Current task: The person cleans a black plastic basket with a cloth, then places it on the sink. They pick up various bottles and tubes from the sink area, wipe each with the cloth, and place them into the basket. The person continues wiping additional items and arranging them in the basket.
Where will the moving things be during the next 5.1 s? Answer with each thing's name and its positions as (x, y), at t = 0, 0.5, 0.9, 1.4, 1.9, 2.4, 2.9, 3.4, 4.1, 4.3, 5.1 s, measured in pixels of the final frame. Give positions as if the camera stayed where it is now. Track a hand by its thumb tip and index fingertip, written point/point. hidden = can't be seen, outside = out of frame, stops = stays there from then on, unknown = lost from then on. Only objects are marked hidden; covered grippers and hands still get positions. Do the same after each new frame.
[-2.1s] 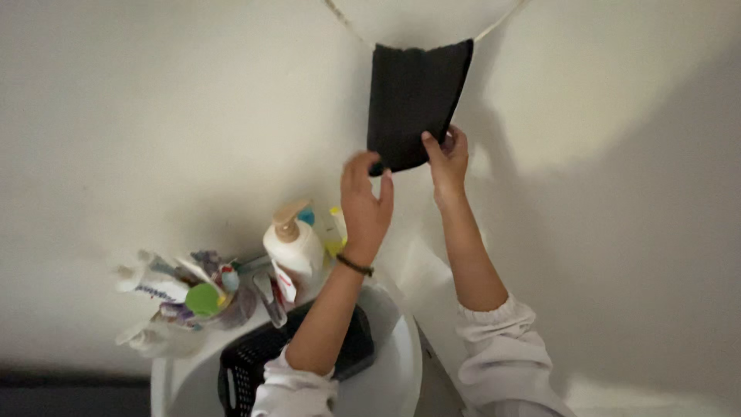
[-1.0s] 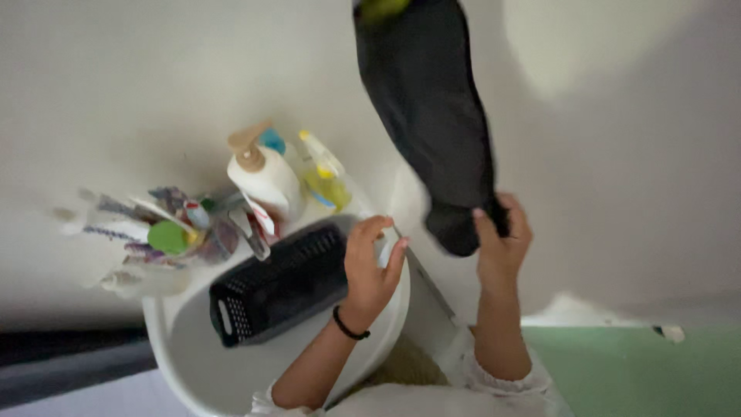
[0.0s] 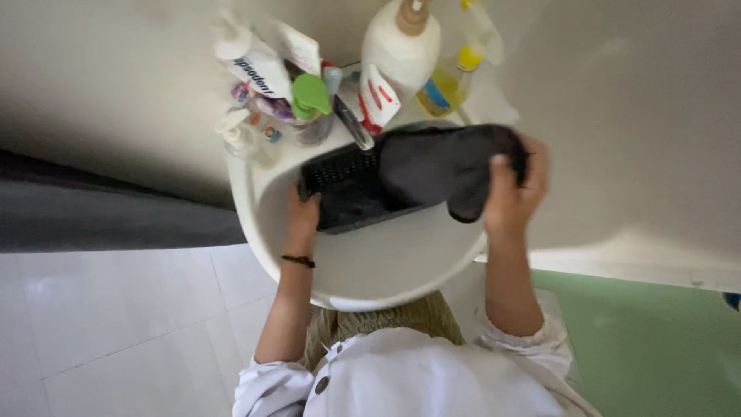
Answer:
dark gray cloth: (449, 166) (343, 170) (343, 170) (343, 170) (343, 170) (360, 164) (342, 195) (391, 179) (337, 183) (343, 184) (403, 184)
black plastic basket: (370, 185) (372, 173) (377, 172) (374, 172) (374, 173) (368, 166) (382, 179) (373, 181) (380, 176) (379, 176) (382, 186)
left hand: (317, 193)/(303, 174) (315, 195)/(297, 172) (316, 192)/(297, 169) (315, 190)/(297, 169) (315, 185)/(299, 164) (308, 195)/(292, 159) (314, 197)/(300, 163) (309, 198)/(295, 161) (314, 200)/(298, 164) stops
right hand: (500, 154)/(512, 138) (364, 141)/(371, 120) (343, 111)/(331, 85) (351, 129)/(342, 97) (381, 156)/(383, 149) (366, 179)/(369, 158) (364, 211)/(350, 193) (406, 200)/(408, 192) (335, 198)/(335, 181) (334, 202)/(332, 186) (415, 202)/(415, 198)

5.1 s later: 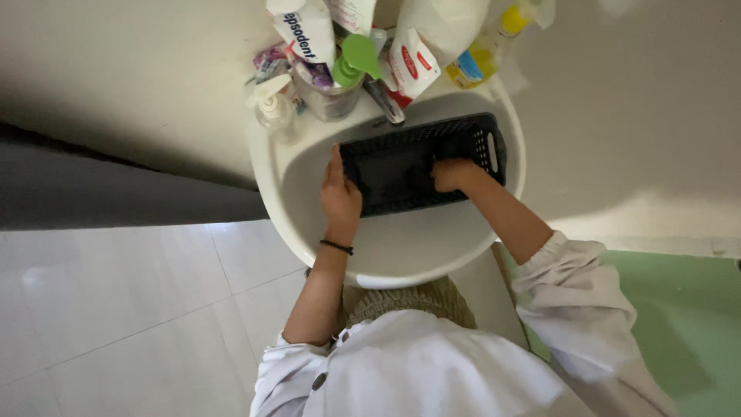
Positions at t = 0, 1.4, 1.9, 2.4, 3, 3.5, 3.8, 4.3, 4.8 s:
dark gray cloth: (446, 162) (440, 154) (424, 148) (394, 166) (440, 173) (369, 178) (412, 189) (450, 179) (471, 206)
black plastic basket: (419, 164) (411, 165) (409, 160) (415, 158) (418, 170) (417, 169) (413, 171) (418, 175) (426, 187)
left hand: (341, 181)/(334, 142) (334, 175)/(331, 138) (335, 169)/(328, 139) (336, 171)/(330, 137) (337, 173)/(335, 140) (338, 177)/(335, 145) (337, 180)/(331, 144) (340, 187)/(342, 155) (344, 187)/(342, 153)
right hand: (441, 183)/(439, 179) (426, 184)/(426, 183) (422, 171)/(424, 164) (354, 202)/(356, 191) (438, 196)/(433, 185) (361, 204)/(349, 182) (416, 216)/(402, 201) (435, 200)/(432, 164) (441, 215)/(435, 192)

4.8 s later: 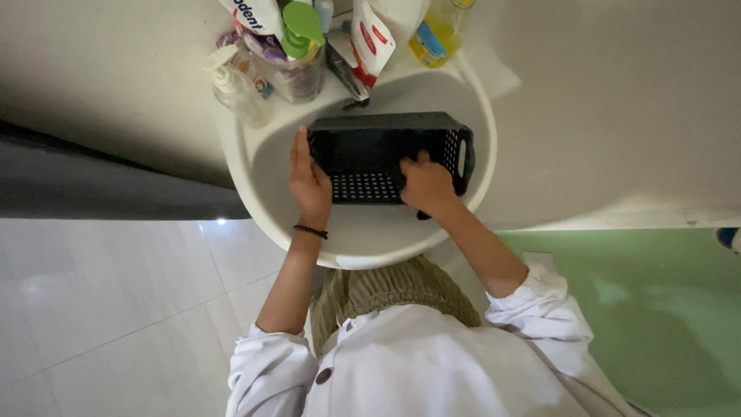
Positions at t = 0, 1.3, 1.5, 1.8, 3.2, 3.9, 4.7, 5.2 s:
dark gray cloth: (417, 162) (423, 113) (448, 103) (400, 101) stops
black plastic basket: (389, 159) (348, 161) (339, 153) (343, 148) (356, 155) (388, 141) (438, 137) (375, 142)
left hand: (308, 164)/(301, 128) (280, 164)/(262, 126) (274, 158)/(249, 120) (272, 152)/(252, 114) (276, 139)/(271, 110) (312, 118)/(309, 98) (370, 113)/(374, 105) (302, 142)/(304, 136)
right hand: (411, 189)/(404, 166) (432, 109)/(427, 86) (463, 91)/(463, 74) (412, 96)/(413, 82) (367, 116)/(365, 109) (407, 94)/(409, 89) (464, 88)/(465, 89) (393, 102)/(401, 88)

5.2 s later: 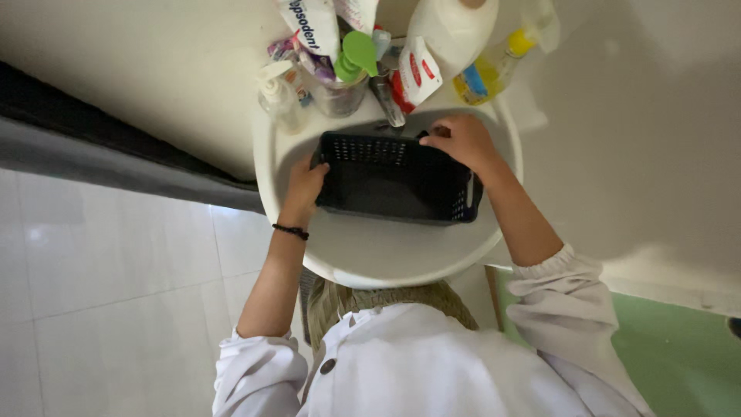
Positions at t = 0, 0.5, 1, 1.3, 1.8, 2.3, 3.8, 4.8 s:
black plastic basket: (398, 178) (372, 185) (361, 191) (358, 190) (345, 183) (349, 182) (444, 167) (439, 183)
left hand: (326, 166)/(329, 159) (299, 183)/(287, 156) (297, 196)/(280, 162) (296, 196)/(280, 162) (298, 208)/(286, 171) (300, 212)/(292, 177) (377, 174)/(383, 175) (364, 177)/(372, 163)
right hand: (423, 144)/(433, 131) (420, 160)/(430, 138) (420, 165)/(415, 150) (414, 177)/(414, 173) (401, 168)/(401, 166) (404, 167)/(406, 166) (510, 201)/(523, 169) (509, 212)/(519, 185)

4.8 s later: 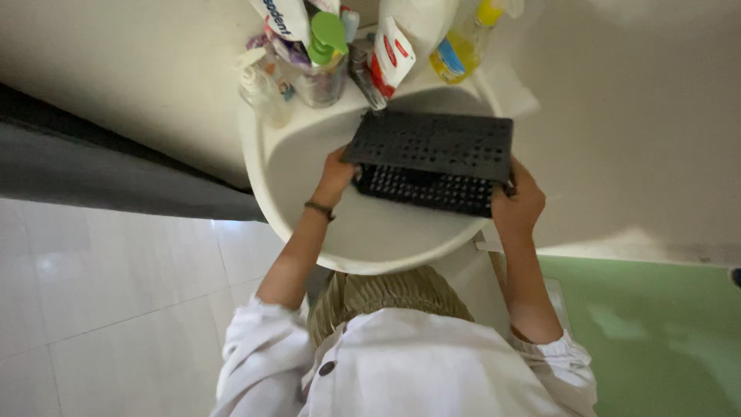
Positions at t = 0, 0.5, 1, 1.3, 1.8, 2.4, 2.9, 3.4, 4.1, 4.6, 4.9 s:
dark gray cloth: (433, 135) (433, 135) (416, 135) (404, 146) (393, 131) (412, 130) (366, 102) (340, 172) (450, 167) (479, 167) (461, 154)
black plastic basket: (431, 160) (364, 167) (351, 173) (336, 166) (340, 166) (352, 158) (352, 156) (375, 161) (366, 157) (389, 163) (389, 159)
left hand: (357, 161)/(363, 147) (290, 193)/(284, 155) (282, 194)/(272, 162) (276, 197)/(267, 161) (275, 203)/(267, 165) (285, 184)/(283, 146) (293, 190)/(286, 150) (308, 192)/(299, 165) (300, 184)/(290, 154) (320, 182)/(312, 157) (352, 172)/(341, 136)
right hand: (502, 182)/(509, 154) (427, 202)/(428, 170) (425, 153)/(419, 118) (405, 161)/(402, 134) (398, 126)/(393, 114) (413, 144)/(413, 111) (373, 117)/(372, 73) (335, 190)/(320, 144) (455, 164)/(454, 142) (488, 168)/(472, 132) (470, 157)/(453, 120)

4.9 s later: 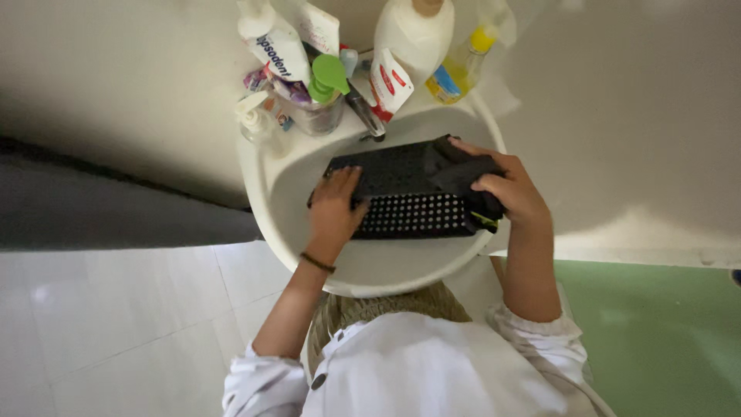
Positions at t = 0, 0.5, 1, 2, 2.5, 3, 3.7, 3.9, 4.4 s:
dark gray cloth: (472, 183) (487, 176) (492, 166) (433, 206) (442, 204) (430, 200) (456, 204) (459, 189) (413, 210)
black plastic basket: (399, 189) (409, 180) (441, 166) (414, 159) (420, 160) (410, 142) (388, 182) (383, 185) (370, 184)
left hand: (363, 201)/(350, 167) (367, 183)/(372, 159) (386, 182)/(377, 150) (428, 165)/(417, 145) (415, 165)/(407, 146) (383, 165)/(381, 149) (329, 224)/(334, 208) (327, 230)/(329, 212) (316, 233)/(318, 217)
right hand: (481, 185)/(461, 148) (497, 175)/(489, 147) (489, 165)/(513, 134) (447, 192)/(447, 182) (451, 188)/(464, 180) (435, 198)/(454, 181) (472, 194)/(477, 177) (465, 182)/(467, 160) (405, 195)/(392, 175)

